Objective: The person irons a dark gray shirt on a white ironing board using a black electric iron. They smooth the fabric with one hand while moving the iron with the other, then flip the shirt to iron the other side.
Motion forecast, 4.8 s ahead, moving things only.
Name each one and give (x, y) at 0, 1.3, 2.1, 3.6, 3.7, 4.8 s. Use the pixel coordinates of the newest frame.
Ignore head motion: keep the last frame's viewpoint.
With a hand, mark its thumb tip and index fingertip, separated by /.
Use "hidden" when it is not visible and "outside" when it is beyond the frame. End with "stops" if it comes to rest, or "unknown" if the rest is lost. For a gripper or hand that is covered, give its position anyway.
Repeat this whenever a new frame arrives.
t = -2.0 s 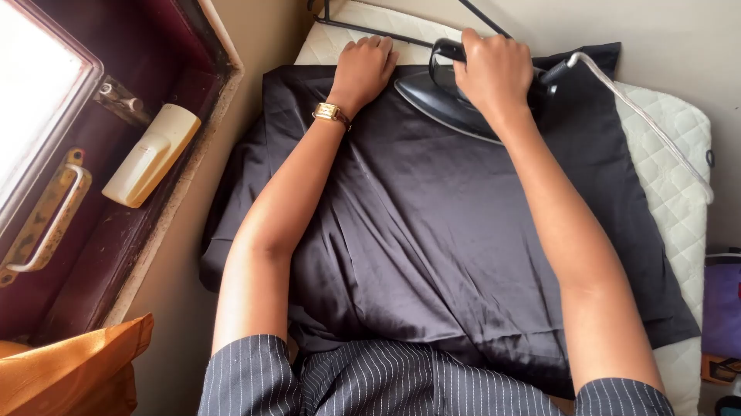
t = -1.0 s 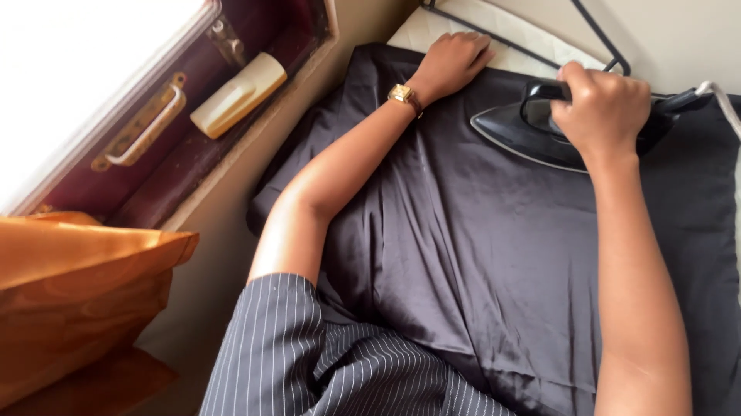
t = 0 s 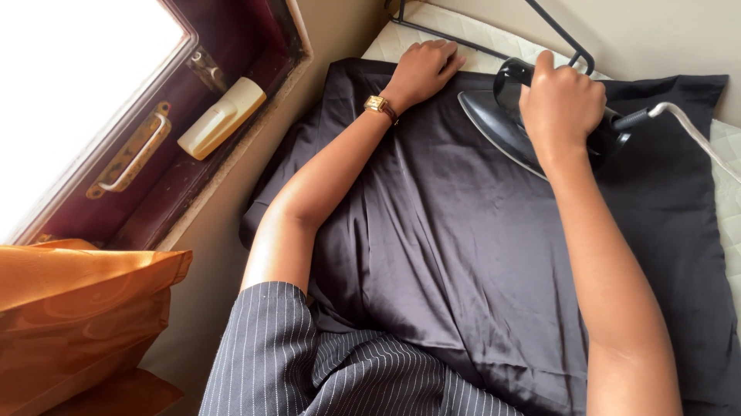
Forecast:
black electric iron: (531, 125) (542, 122) (562, 120) (484, 218) (495, 211) (663, 189)
right hand: (528, 86)/(549, 77) (551, 82)/(560, 79) (589, 82)/(580, 79) (482, 207)/(477, 180) (493, 198)/(495, 174) (687, 147)/(695, 146)

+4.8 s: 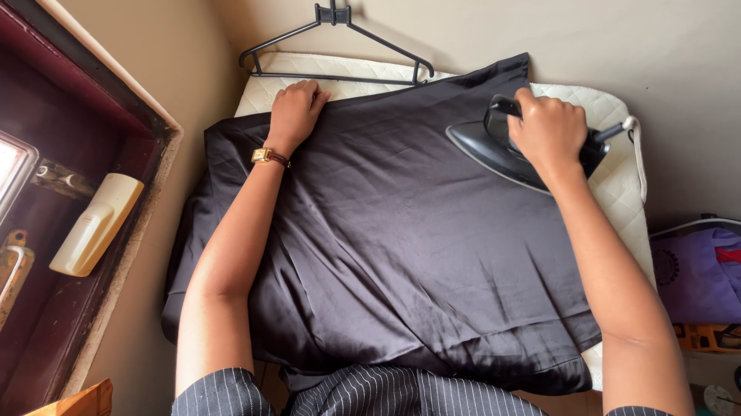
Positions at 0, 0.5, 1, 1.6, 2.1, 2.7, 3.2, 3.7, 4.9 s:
black electric iron: (521, 148) (516, 149) (513, 150) (508, 148) (508, 151) (505, 151) stops
right hand: (522, 111)/(526, 109) (522, 117)/(515, 110) (521, 109)/(518, 113) (514, 110)/(520, 113) (512, 121)/(515, 119) (521, 124)/(511, 121) stops

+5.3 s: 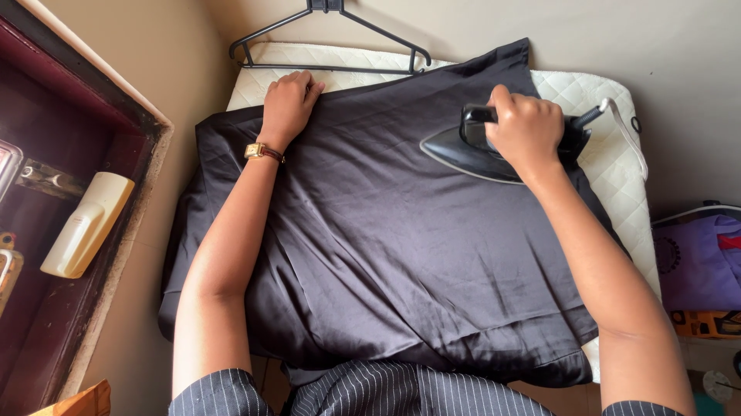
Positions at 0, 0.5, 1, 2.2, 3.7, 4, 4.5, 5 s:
right hand: (512, 114)/(501, 114) (510, 112)/(499, 113) (505, 103)/(499, 113) (506, 111)/(498, 128) (516, 106)/(509, 109) (514, 113)/(501, 113) (517, 110)/(510, 106) (516, 101)/(525, 102)

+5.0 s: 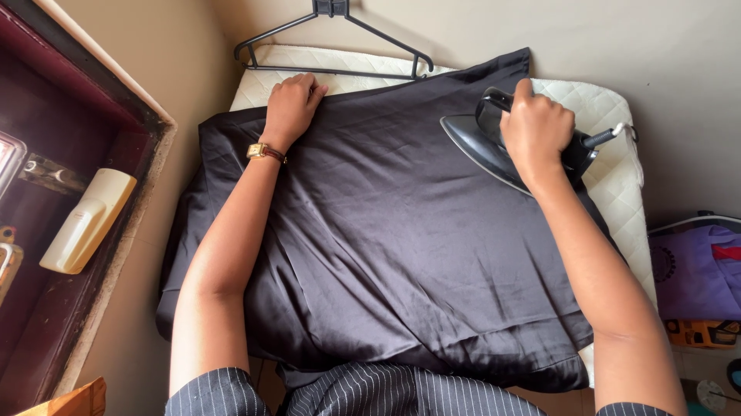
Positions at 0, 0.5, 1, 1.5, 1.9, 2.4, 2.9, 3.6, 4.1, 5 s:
black electric iron: (509, 146) (513, 145) (481, 167) (404, 230) (362, 160) (412, 216) (505, 299) (518, 294) (519, 291) (520, 298)
right hand: (517, 108)/(526, 109) (520, 112)/(524, 107) (480, 142)/(473, 125) (393, 198)/(388, 208) (349, 145)/(334, 119) (405, 209)/(381, 181) (504, 282)/(494, 294) (522, 251)/(521, 278) (534, 245)/(526, 270) (527, 266)/(518, 291)

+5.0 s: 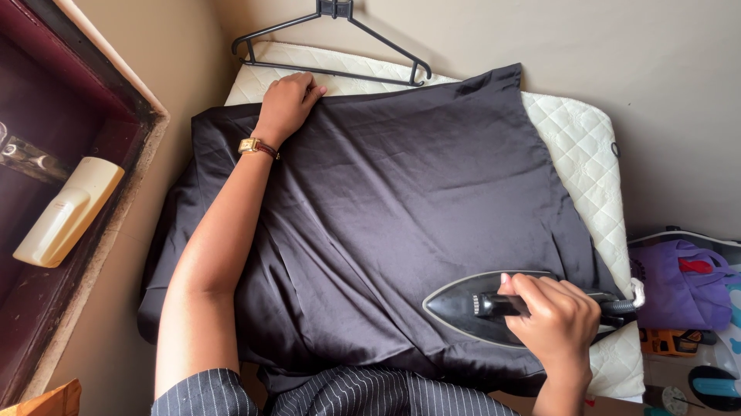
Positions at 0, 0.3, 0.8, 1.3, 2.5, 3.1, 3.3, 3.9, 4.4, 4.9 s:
black electric iron: (515, 306) (513, 303) (515, 314) (515, 306) (513, 305) (474, 178) (452, 135) (498, 126) (525, 146) (529, 150)
right hand: (522, 275)/(513, 299) (523, 262)/(523, 292) (519, 294)/(513, 312) (526, 283)/(517, 298) (528, 270)/(521, 297) (482, 152)/(475, 146) (457, 108)/(456, 95) (497, 93)/(514, 81) (534, 122)/(532, 111) (540, 123)/(542, 113)

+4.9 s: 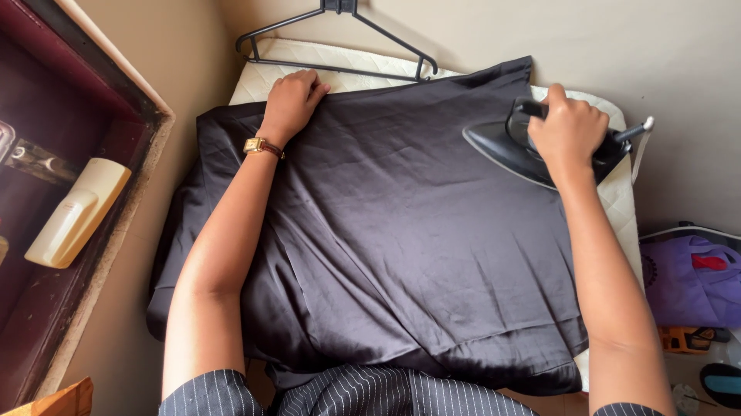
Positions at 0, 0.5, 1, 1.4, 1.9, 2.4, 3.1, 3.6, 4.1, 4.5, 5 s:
black electric iron: (538, 146) (541, 144) (543, 146) (556, 190) (619, 300) (560, 236) (503, 104) (500, 105) (497, 113) (492, 117) (479, 126)
right hand: (550, 117)/(551, 107) (556, 118)/(557, 108) (557, 123)/(553, 110) (567, 178)/(562, 168) (641, 294)/(627, 301) (579, 220)/(569, 215) (501, 77)/(507, 71) (504, 71)/(513, 68) (502, 84)/(501, 77) (499, 91)/(498, 84) (481, 103)/(476, 98)

